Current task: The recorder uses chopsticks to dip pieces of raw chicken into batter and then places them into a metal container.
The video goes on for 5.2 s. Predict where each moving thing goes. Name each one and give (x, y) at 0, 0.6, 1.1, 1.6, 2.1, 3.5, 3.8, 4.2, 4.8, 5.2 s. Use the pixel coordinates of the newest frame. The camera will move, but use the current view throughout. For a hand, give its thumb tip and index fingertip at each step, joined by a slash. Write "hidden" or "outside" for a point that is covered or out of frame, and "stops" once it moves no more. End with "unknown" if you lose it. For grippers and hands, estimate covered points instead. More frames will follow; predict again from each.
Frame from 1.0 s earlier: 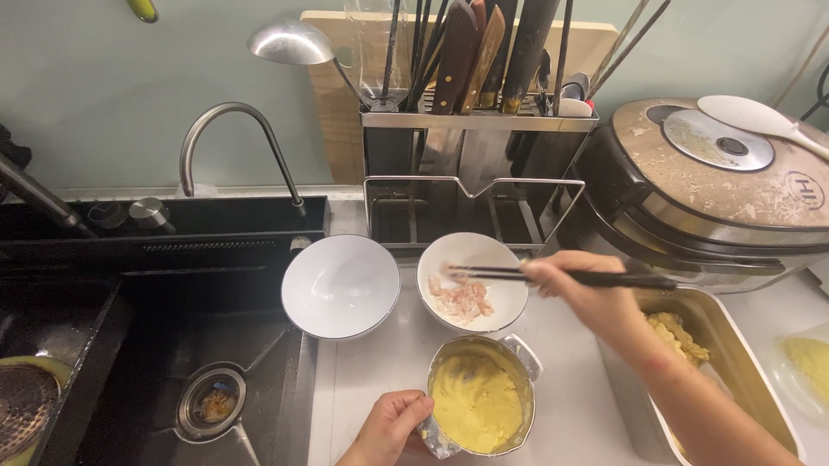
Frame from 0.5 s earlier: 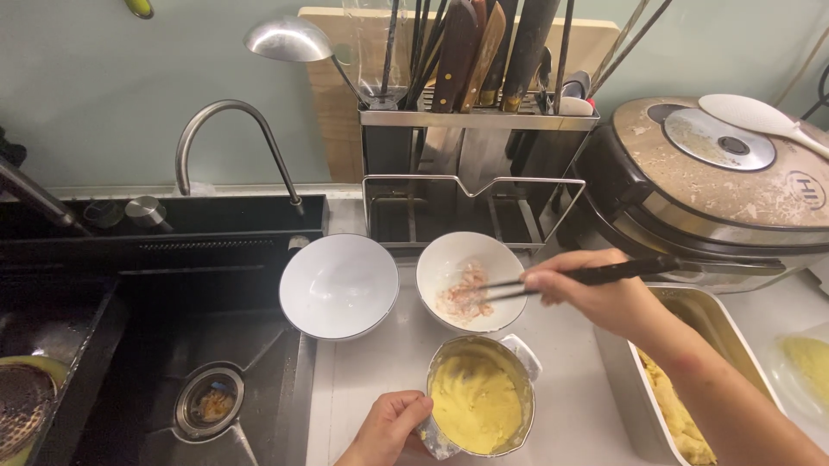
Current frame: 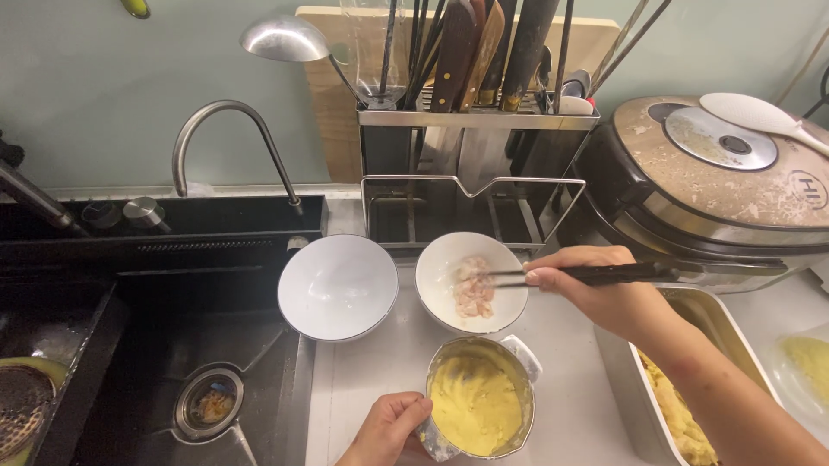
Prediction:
black chopsticks: (574, 274) (549, 279) (545, 297) (546, 296) (564, 272) (599, 354) (604, 329) (483, 242) (472, 228) (472, 228)
piece of raw chicken: hidden hidden (445, 301) (443, 295) (440, 286) (467, 400) (468, 402) (468, 402) (468, 402) hidden
right hand: (537, 276)/(534, 268) (521, 274)/(523, 271) (518, 290)/(513, 291) (525, 276)/(514, 293) (550, 251)/(533, 261) (604, 307)/(589, 354) (570, 326)/(561, 337) (480, 165)/(486, 226) (465, 432)/(462, 444) (470, 400)/(463, 379)

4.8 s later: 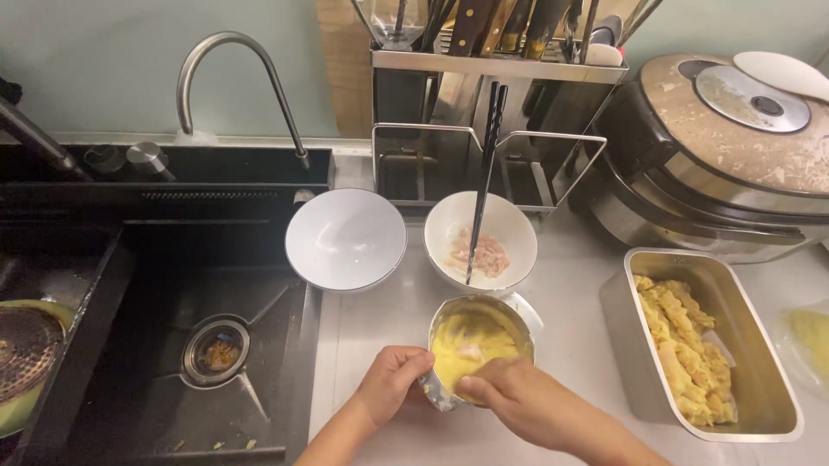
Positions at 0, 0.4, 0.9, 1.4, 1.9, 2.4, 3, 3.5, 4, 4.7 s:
piece of raw chicken: (470, 351) hidden hidden hidden hidden hidden hidden (447, 352) (448, 364) (468, 361)
right hand: (468, 383)/(464, 397) (474, 355)/(468, 335) (462, 382)/(447, 327) (461, 374)/(446, 342) (462, 371)/(441, 343) (458, 377)/(443, 339) (459, 377)/(441, 349) (458, 374)/(443, 336) (452, 375)/(438, 351) (472, 348)/(455, 333)

